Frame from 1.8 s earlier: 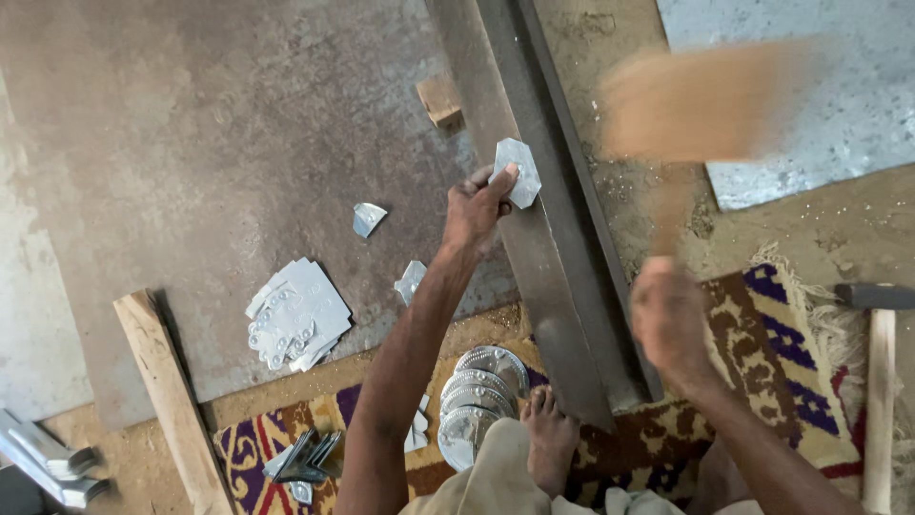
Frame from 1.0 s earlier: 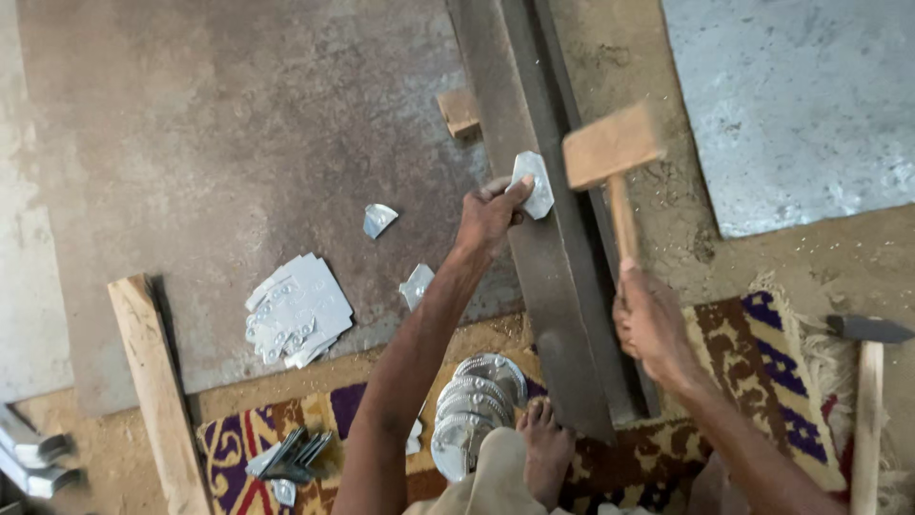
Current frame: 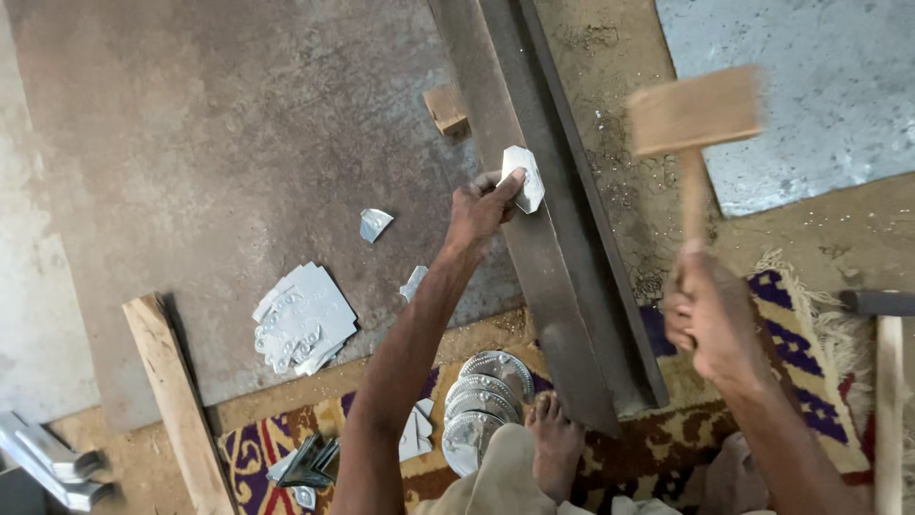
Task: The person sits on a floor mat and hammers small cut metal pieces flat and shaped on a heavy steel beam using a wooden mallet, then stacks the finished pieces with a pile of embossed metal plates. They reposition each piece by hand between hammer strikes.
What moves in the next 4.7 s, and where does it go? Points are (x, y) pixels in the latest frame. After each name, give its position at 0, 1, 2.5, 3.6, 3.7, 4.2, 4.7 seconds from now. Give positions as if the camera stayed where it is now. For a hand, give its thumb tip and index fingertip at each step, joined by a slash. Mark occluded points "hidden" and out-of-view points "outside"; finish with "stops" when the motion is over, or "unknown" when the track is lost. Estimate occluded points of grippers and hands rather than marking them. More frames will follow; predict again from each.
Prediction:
wooden mallet: (693, 132) (641, 162) (796, 163) (606, 163) (677, 135) (594, 164) (628, 177)
right hand: (700, 252)/(677, 279) (653, 260)/(637, 293) (697, 306)/(670, 322) (670, 260)/(652, 299) (674, 260)/(654, 294) (657, 261)/(650, 295) (631, 301)/(639, 316)

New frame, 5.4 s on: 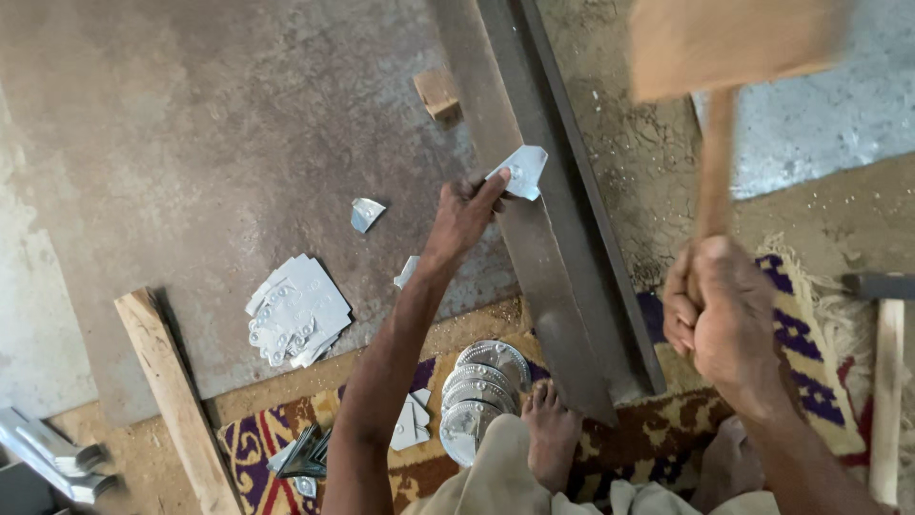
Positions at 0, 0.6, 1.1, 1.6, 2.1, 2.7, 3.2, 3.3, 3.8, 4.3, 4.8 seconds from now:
wooden mallet: (729, 72) (756, 107) (672, 122) (730, 65) (807, 77) (751, 111) (632, 161) (682, 118) (730, 80) (607, 155) (644, 183)
small cut metal piece: (520, 170) (521, 172) (523, 176) (519, 178) (521, 179) (522, 178) (514, 165) (514, 171) (515, 172) (513, 172) (369, 204)
left hand: (503, 173)/(505, 198) (508, 174)/(514, 195) (509, 176)/(516, 192) (507, 182)/(512, 197) (513, 181)/(510, 205) (517, 178)/(505, 197) (503, 167)/(501, 171) (505, 167)/(504, 171) (510, 173)/(504, 181) (509, 170)/(508, 181) (382, 203)/(373, 205)
right hand: (707, 259)/(673, 289) (699, 263)/(659, 283) (672, 245)/(648, 284) (685, 270)/(659, 283) (696, 244)/(665, 279) (678, 239)/(655, 273) (638, 273)/(635, 297) (673, 260)/(657, 293) (686, 234)/(658, 272) (632, 251)/(626, 288) (654, 265)/(663, 290)

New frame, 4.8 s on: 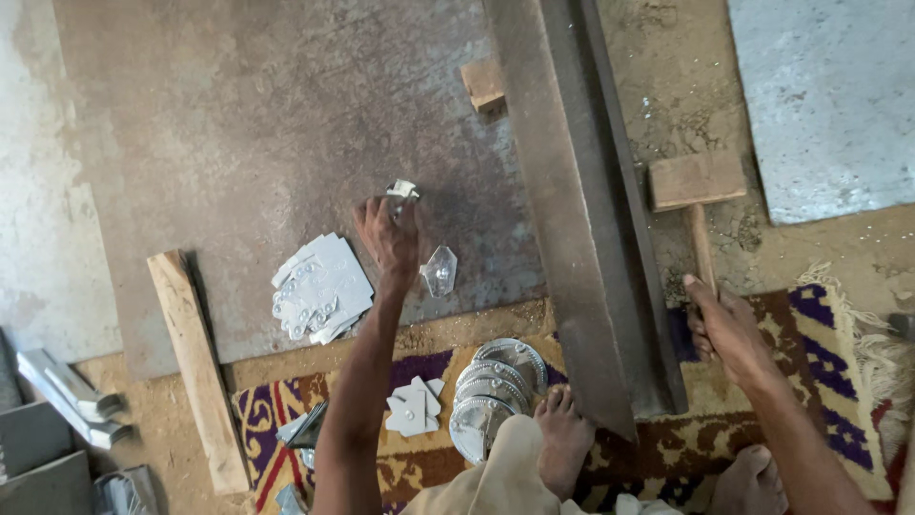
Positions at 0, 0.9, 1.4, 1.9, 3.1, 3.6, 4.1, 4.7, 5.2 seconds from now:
small cut metal piece: hidden hidden hidden (567, 284) (589, 301) (595, 292) (584, 290) (589, 286) (591, 283)
small cut metal piece: (439, 270) (442, 276) (445, 280) (549, 280) (578, 301) (522, 264) (463, 235) stops
left hand: (416, 191)/(407, 192) (457, 271)/(423, 265) (458, 272)/(433, 269) (550, 274)/(550, 269) (572, 299)/(571, 291) (518, 268)/(511, 255) (509, 266)/(490, 241) (562, 300)/(566, 272) (573, 278)/(576, 274)
right hand: (688, 283)/(695, 309) (676, 292)/(690, 316) (679, 309)/(705, 314) (548, 328)/(582, 244) (579, 350)/(586, 267) (584, 336)/(607, 265) (572, 330)/(601, 259) (569, 339)/(615, 251) (572, 327)/(621, 246)

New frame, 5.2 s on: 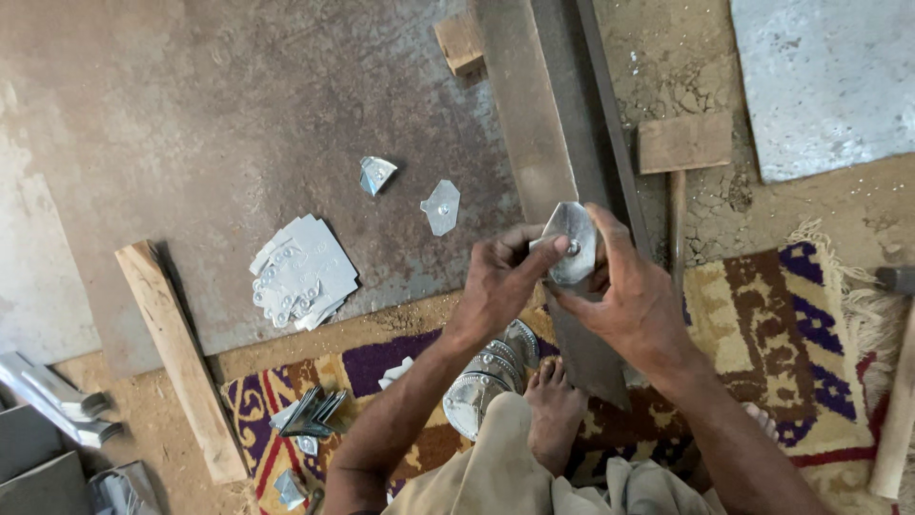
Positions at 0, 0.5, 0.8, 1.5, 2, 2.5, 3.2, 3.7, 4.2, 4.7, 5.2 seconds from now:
wooden mallet: (682, 163) (682, 163) (685, 152) (779, 20) outside outside (898, 58) (683, 72) outside (751, 74) (795, 57)
small cut metal piece: (570, 243) (532, 117) (536, 120) (542, 121) (543, 120) (543, 119) (545, 123) (543, 121) (544, 122) (542, 120) (545, 128)
left hand: (551, 239)/(555, 235) (527, 113)/(527, 113) (529, 114)/(534, 114) (535, 117)/(537, 116) (537, 114)/(540, 115) (537, 114)/(542, 115) (543, 112)/(547, 118) (541, 115)/(542, 122) (535, 114)/(542, 122) (534, 118)/(542, 129) (542, 123)/(543, 129)
right hand: (553, 291)/(601, 202) (665, 252)/(703, 244) (669, 252)/(688, 252) (751, 222)/(708, 252) (769, 242)/(722, 268) (769, 221)/(719, 244) (782, 195)/(727, 222) (692, 212)/(662, 251) (732, 226)/(704, 260) (727, 218)/(708, 262) (715, 193)/(679, 237)

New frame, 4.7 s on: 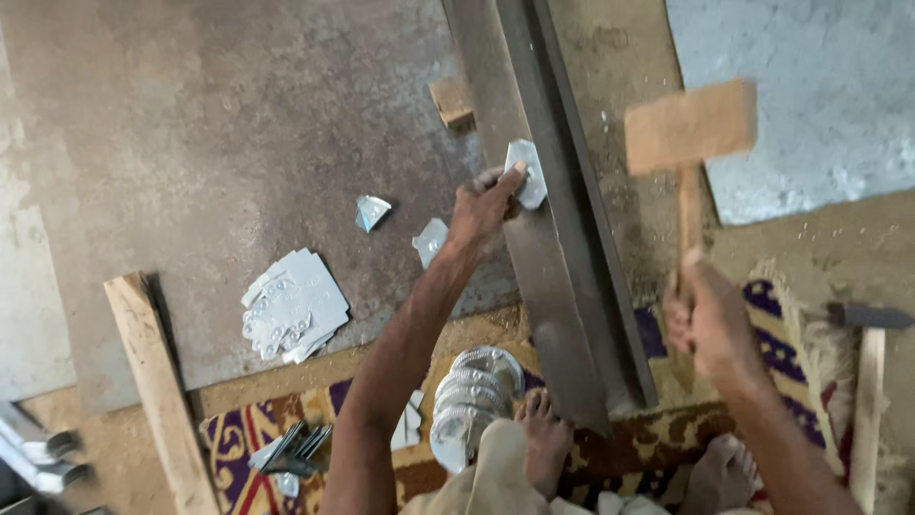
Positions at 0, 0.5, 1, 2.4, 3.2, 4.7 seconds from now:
wooden mallet: (691, 146) (726, 137) (617, 191) (629, 183) (592, 188) (596, 163)
small cut metal piece: (525, 173) (527, 180) (524, 191) (522, 166) (518, 162) (517, 159)
left hand: (517, 171)/(525, 180) (525, 176)/(525, 180) (510, 195)/(519, 200) (522, 174)/(516, 169) (520, 167)/(519, 178) (515, 165)/(522, 168)
right hand: (685, 262)/(672, 300) (674, 240)/(646, 278) (629, 280)/(614, 314) (630, 282)/(628, 312) (614, 296)/(612, 317) (659, 249)/(634, 290)

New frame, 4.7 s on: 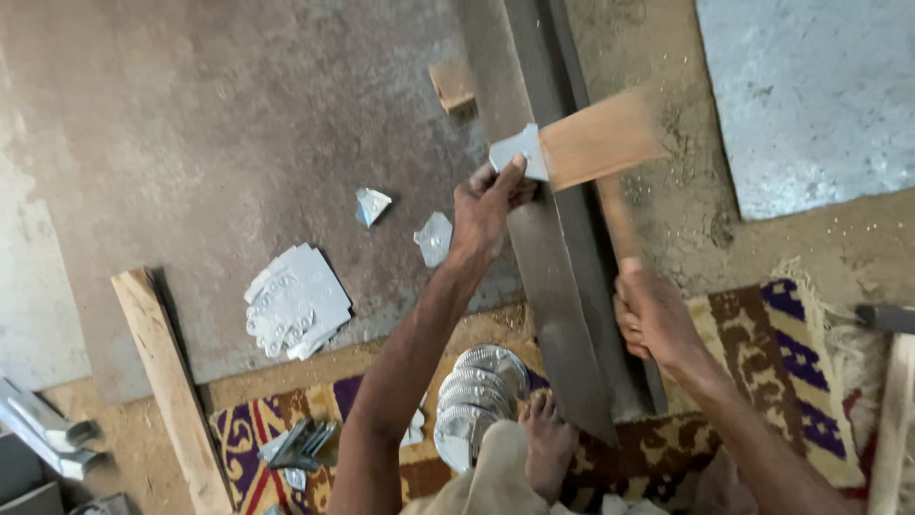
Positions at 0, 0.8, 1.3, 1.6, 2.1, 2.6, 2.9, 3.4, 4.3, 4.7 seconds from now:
wooden mallet: (605, 160) (636, 183) (629, 195) (631, 189) (607, 136) (630, 155) (783, 135) (675, 129) (632, 160) (637, 171)
small cut metal piece: (519, 153) (521, 157) (522, 170) (534, 176) (535, 177) (537, 178) (536, 181) (532, 182) (532, 183) (527, 163)
left hand: (517, 160)/(525, 163) (520, 163)/(527, 165) (516, 180)/(515, 188) (515, 174)/(526, 187) (520, 176)/(528, 190) (521, 180)/(533, 189) (522, 182)/(532, 197) (519, 180)/(530, 193) (524, 182)/(528, 197) (519, 175)/(518, 174)
right hand: (673, 257)/(644, 300) (636, 286)/(639, 326) (635, 302)/(631, 329) (634, 299)/(633, 316) (656, 270)/(647, 295) (691, 278)/(663, 309) (696, 274)/(672, 302) (677, 283)/(656, 316) (658, 274)/(650, 307) (642, 293)/(641, 317)

